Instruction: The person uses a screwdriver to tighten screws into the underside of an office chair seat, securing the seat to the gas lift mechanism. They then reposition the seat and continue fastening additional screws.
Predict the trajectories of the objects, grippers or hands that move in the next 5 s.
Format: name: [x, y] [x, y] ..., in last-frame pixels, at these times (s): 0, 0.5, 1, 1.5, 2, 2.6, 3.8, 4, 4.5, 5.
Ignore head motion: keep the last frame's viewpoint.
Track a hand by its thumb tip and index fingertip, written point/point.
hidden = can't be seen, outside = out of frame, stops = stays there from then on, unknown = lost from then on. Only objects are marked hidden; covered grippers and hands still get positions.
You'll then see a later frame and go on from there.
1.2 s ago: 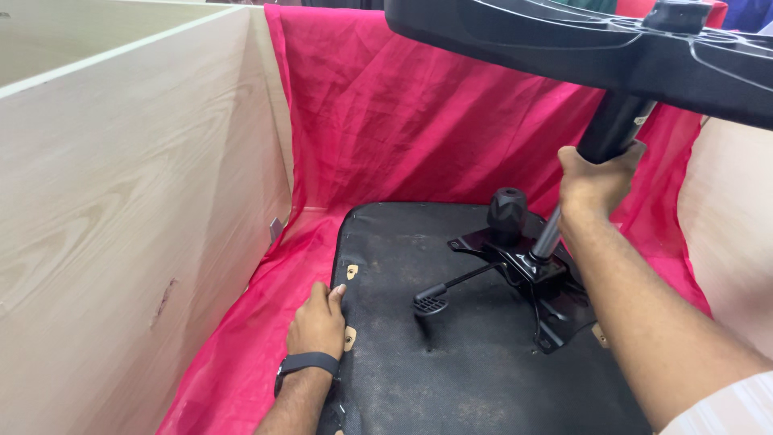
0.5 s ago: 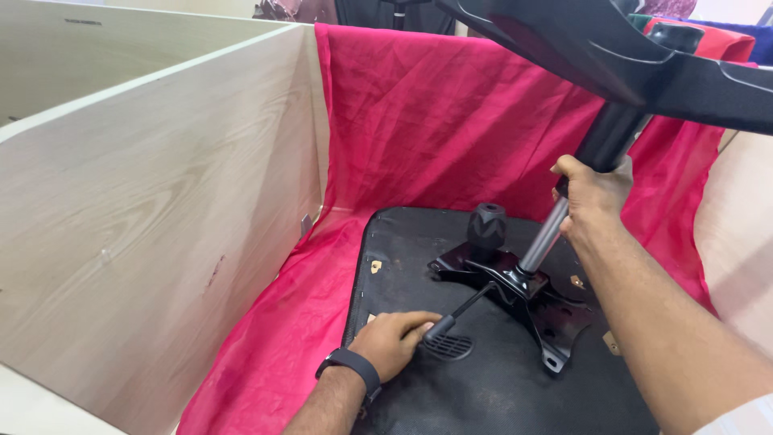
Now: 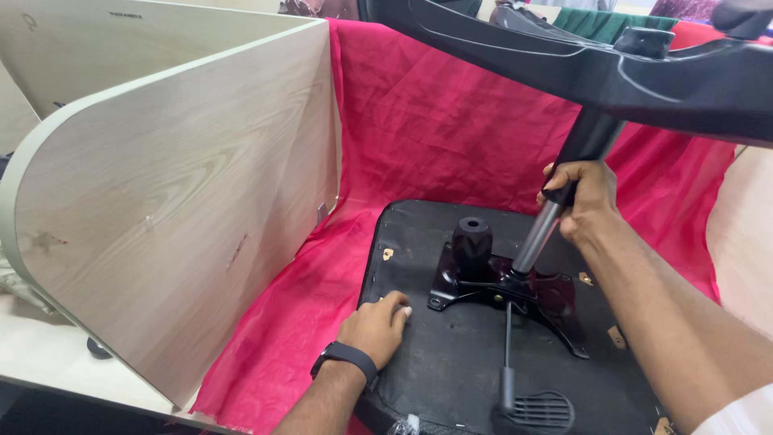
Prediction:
black chair base with gas lift and mounting plate: [581, 151] [577, 166] [563, 182] [564, 184] [557, 185] [560, 183] [547, 170] [551, 173] [550, 166] [560, 180]
left hand: [406, 309]/[403, 303] [444, 341]/[424, 315] [447, 335]/[431, 313] [449, 342]/[431, 321] [439, 332]/[431, 320] [438, 328]/[431, 313] [473, 328]/[460, 324] [486, 330]/[467, 338] [485, 342]/[458, 362] [429, 301]/[410, 316]
right hand: [553, 180]/[556, 165] [538, 169]/[557, 165] [517, 219]/[539, 201] [512, 294]/[521, 261] [512, 303]/[524, 263] [530, 317]/[534, 303] [523, 292]/[533, 294] [517, 302]/[530, 298] [513, 180]/[531, 180] [519, 197]/[544, 199]

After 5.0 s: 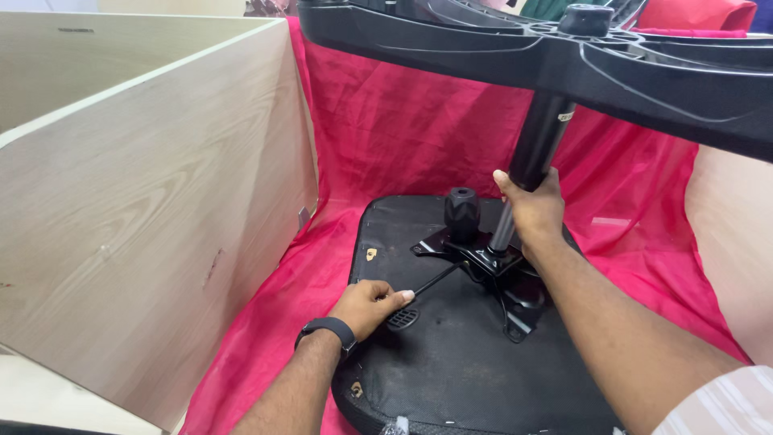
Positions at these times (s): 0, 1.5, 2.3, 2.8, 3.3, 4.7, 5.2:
black chair base with gas lift and mounting plate: [534, 155] [521, 152] stops
left hand: [411, 295]/[394, 311] [504, 331]/[472, 311] [453, 307]/[449, 299] [448, 296]/[435, 296] [438, 293]/[433, 293] [447, 292]/[435, 297] [478, 271]/[480, 279]
right hand: [495, 177]/[521, 176] [530, 289]/[558, 272] [538, 305]/[544, 310] [534, 300]/[543, 301] [533, 305]/[537, 300] [539, 304]/[540, 294] [498, 296]/[479, 292]

